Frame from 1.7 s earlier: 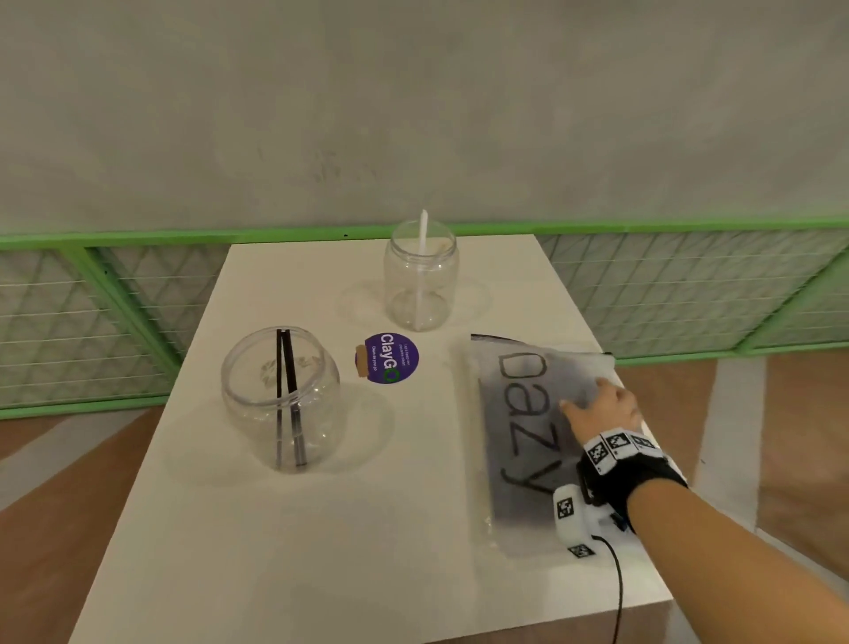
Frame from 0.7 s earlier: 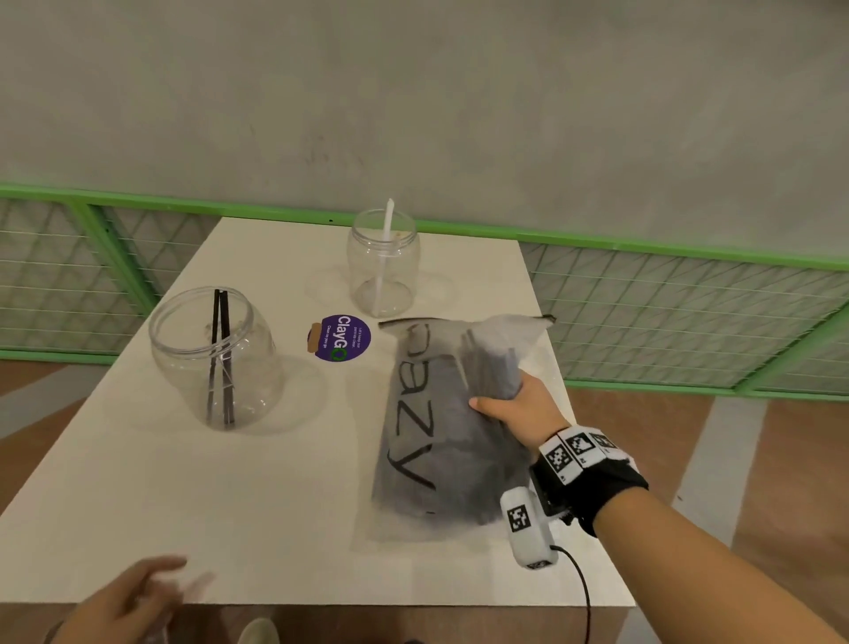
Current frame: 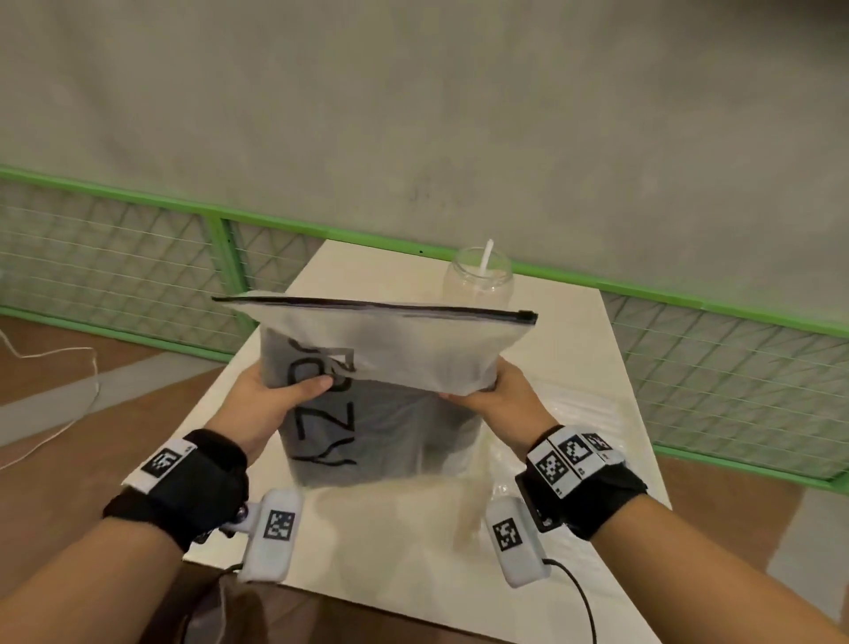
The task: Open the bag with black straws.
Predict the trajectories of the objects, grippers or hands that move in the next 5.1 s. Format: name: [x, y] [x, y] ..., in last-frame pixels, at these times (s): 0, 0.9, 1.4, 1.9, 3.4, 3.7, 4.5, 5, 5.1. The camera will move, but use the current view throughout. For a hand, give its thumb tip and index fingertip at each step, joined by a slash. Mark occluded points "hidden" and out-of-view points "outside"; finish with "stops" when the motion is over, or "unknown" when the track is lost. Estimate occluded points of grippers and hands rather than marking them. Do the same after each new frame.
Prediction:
frosted Dazy zip bag of black straws: [381, 392] [261, 385] [246, 372] [273, 391] [262, 364] [262, 361] [284, 399] [291, 410] [290, 411]
left hand: [327, 382]/[320, 352] [178, 302]/[203, 304] [170, 271]/[176, 261] [362, 297]/[361, 287] [169, 263]/[168, 261] [159, 265]/[152, 261] [255, 360]/[267, 365] [268, 438]/[268, 405] [279, 436]/[270, 410]
right hand: [442, 392]/[448, 359] [360, 342]/[379, 349] [381, 298]/[380, 288] [374, 297]/[364, 294] [286, 330]/[286, 297] [353, 339]/[350, 314] [350, 414]/[331, 369] [336, 405]/[323, 397] [331, 400]/[323, 399]

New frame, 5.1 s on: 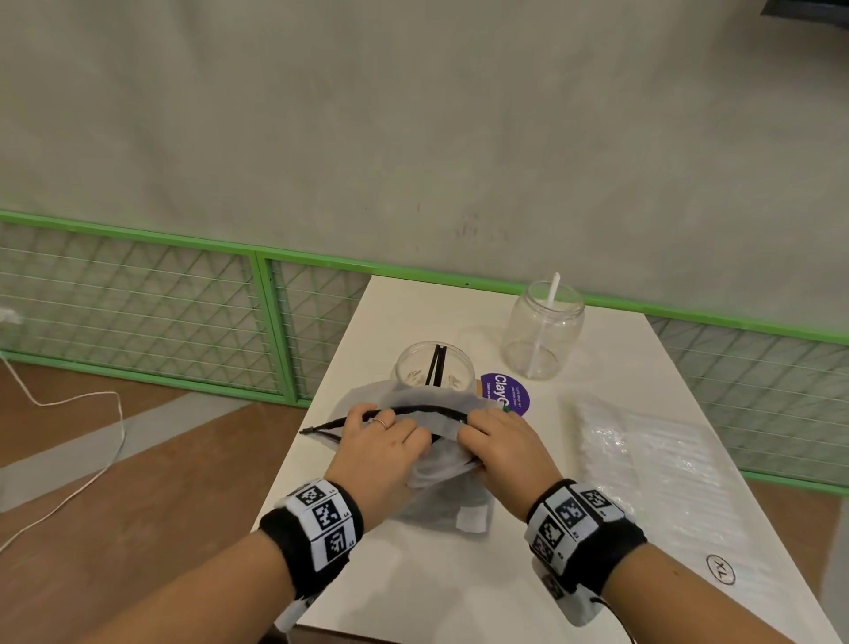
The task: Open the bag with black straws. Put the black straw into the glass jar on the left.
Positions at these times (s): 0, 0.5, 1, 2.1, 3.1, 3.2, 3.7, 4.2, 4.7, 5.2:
frosted Dazy zip bag of black straws: [435, 465] [426, 470] [418, 470] [432, 467] [439, 454] [440, 460] [455, 466] [450, 472] [444, 478] [463, 478]
left hand: [424, 491]/[413, 464] [381, 467]/[410, 467] [405, 466]/[413, 429] [418, 474]/[415, 423] [403, 449]/[405, 423] [406, 461]/[407, 431] [481, 494]/[452, 378] [456, 480]/[446, 395] [439, 467]/[440, 405] [476, 485]/[458, 398]
right hand: [479, 451]/[472, 451] [457, 462]/[459, 449] [449, 469]/[466, 475] [472, 456]/[466, 446] [494, 447]/[468, 455] [493, 450]/[470, 448] [492, 463]/[473, 419] [466, 476]/[473, 407] [475, 469]/[471, 417] [496, 446]/[479, 425]

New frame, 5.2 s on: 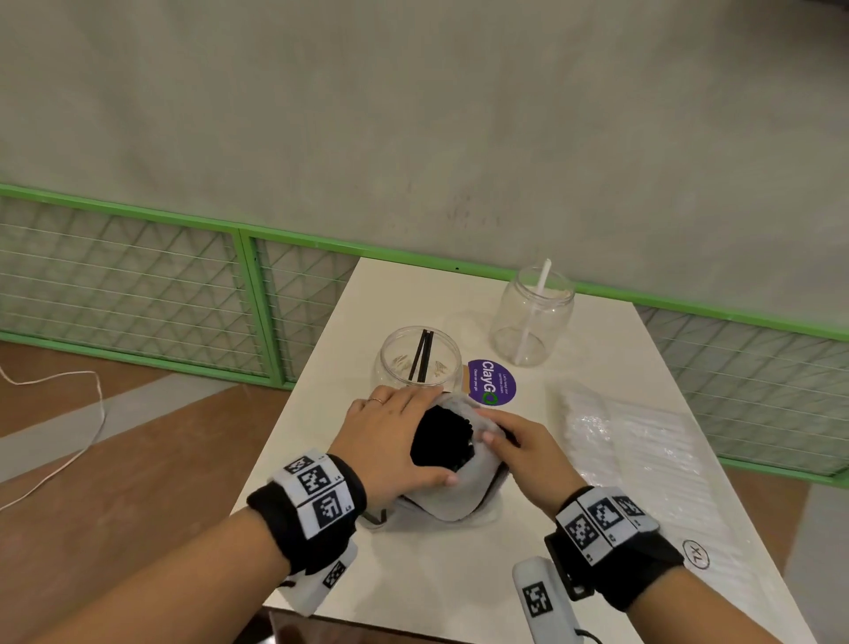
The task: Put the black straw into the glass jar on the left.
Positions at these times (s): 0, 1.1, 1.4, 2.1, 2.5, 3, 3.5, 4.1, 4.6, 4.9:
frosted Dazy zip bag of black straws: [446, 465] [432, 469] [425, 469] [415, 479] [409, 480] [413, 479] [412, 477] [417, 477] stops
left hand: [459, 473]/[443, 384] [435, 403]/[444, 407] [380, 408]/[430, 398] [358, 427]/[386, 405] [373, 432]/[363, 427] [357, 476]/[360, 439] [382, 483]/[377, 447] [366, 491]/[381, 472] [381, 494]/[378, 499] [385, 512]/[404, 514]
right hand: [480, 433]/[463, 412] [450, 502]/[466, 414] [450, 495]/[465, 407] [440, 502]/[449, 436] [433, 501]/[442, 433] [425, 500]/[438, 438] [424, 497]/[434, 439] [420, 486]/[431, 422] [403, 516]/[428, 427] [405, 512]/[434, 438]

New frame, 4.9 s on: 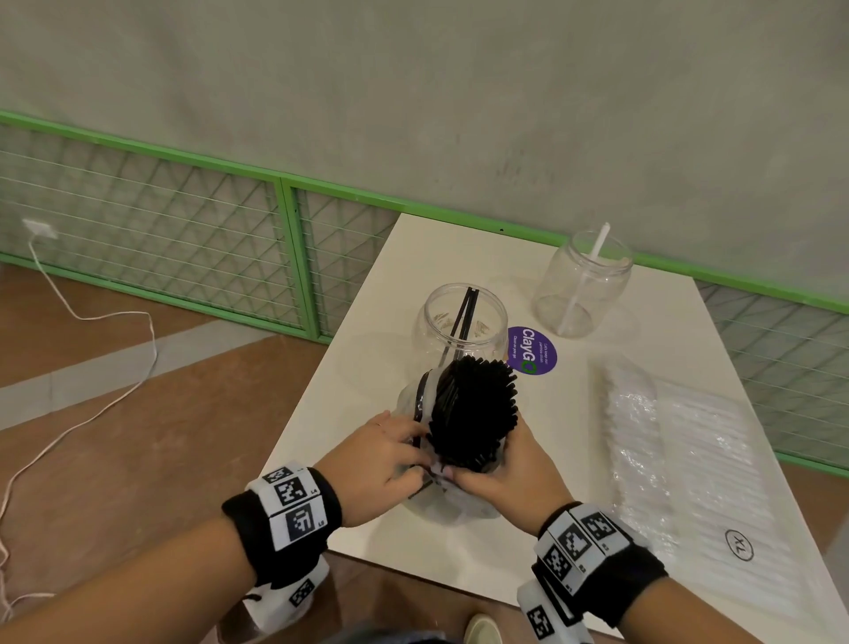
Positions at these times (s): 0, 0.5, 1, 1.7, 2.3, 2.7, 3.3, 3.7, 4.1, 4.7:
frosted Dazy zip bag of black straws: [458, 441] [452, 449] [435, 438] [417, 413] [414, 414] [408, 410] [403, 407] [401, 410] [391, 411] [394, 413]
bunch of black straws: hidden [503, 443] [504, 416] [545, 341] [567, 301] [585, 238] [560, 209] [640, 144] [511, 242] [446, 305]
left hand: [422, 470]/[439, 473] [442, 482]/[416, 366] [400, 436]/[395, 383] [381, 409]/[372, 368] [379, 411]/[371, 374] [370, 407]/[360, 369] [363, 410]/[355, 365] [362, 410]/[355, 366] [351, 417]/[347, 371] [353, 423]/[352, 373]
right hand: [442, 472]/[473, 402] [467, 453]/[479, 442] [473, 426]/[493, 404] [530, 305]/[526, 306] [548, 272]/[552, 277] [577, 212]/[587, 213] [565, 185]/[568, 186] [644, 120]/[651, 127] [503, 216]/[500, 225] [476, 290]/[491, 265]

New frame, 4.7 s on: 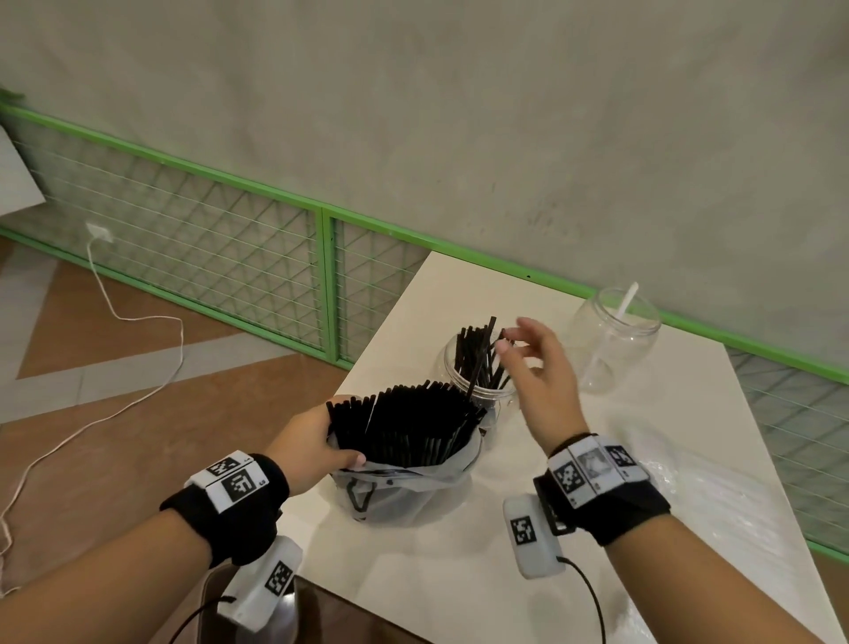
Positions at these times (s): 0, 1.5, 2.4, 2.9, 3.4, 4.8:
bunch of black straws: hidden [456, 437] [474, 409] [517, 383] [570, 355] [563, 320]
left hand: [363, 459]/[368, 410] [380, 476]/[380, 402] [371, 455]/[366, 421] [368, 449]/[367, 420] stops
right hand: [499, 342]/[515, 318] [426, 447]/[458, 382] [468, 371]/[482, 359] [530, 318]/[547, 307] [592, 284]/[614, 273] [606, 274]/[619, 276]

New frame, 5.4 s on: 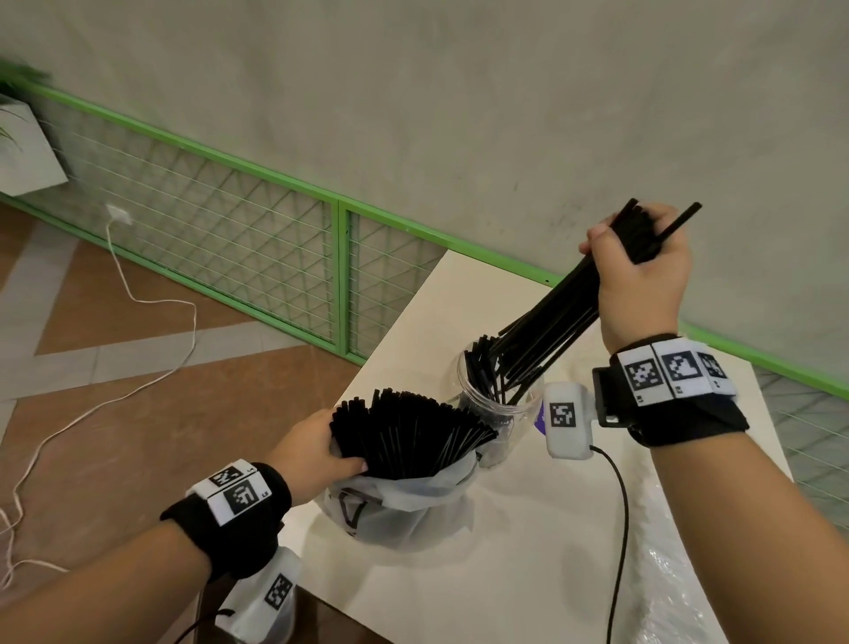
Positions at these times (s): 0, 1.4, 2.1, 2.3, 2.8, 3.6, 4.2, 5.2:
frosted Dazy zip bag of black straws: [403, 470] [401, 474] [402, 475] [401, 476] [399, 473] [398, 473] [399, 486] [426, 472]
bunch of black straws: [570, 303] [519, 371] [498, 369] stops
left hand: [363, 460]/[364, 426] [366, 464]/[362, 424] [365, 465]/[363, 426] [365, 466]/[362, 425] [364, 464]/[362, 423] [365, 463]/[365, 422] [370, 473]/[379, 424] [434, 508]/[444, 407]
right hand: [597, 226]/[623, 215] [500, 347]/[519, 335] [448, 364]/[486, 305] [479, 345]/[487, 334] [479, 345]/[498, 312] [510, 331]/[516, 315] [418, 474]/[433, 436] [430, 445]/[440, 425]

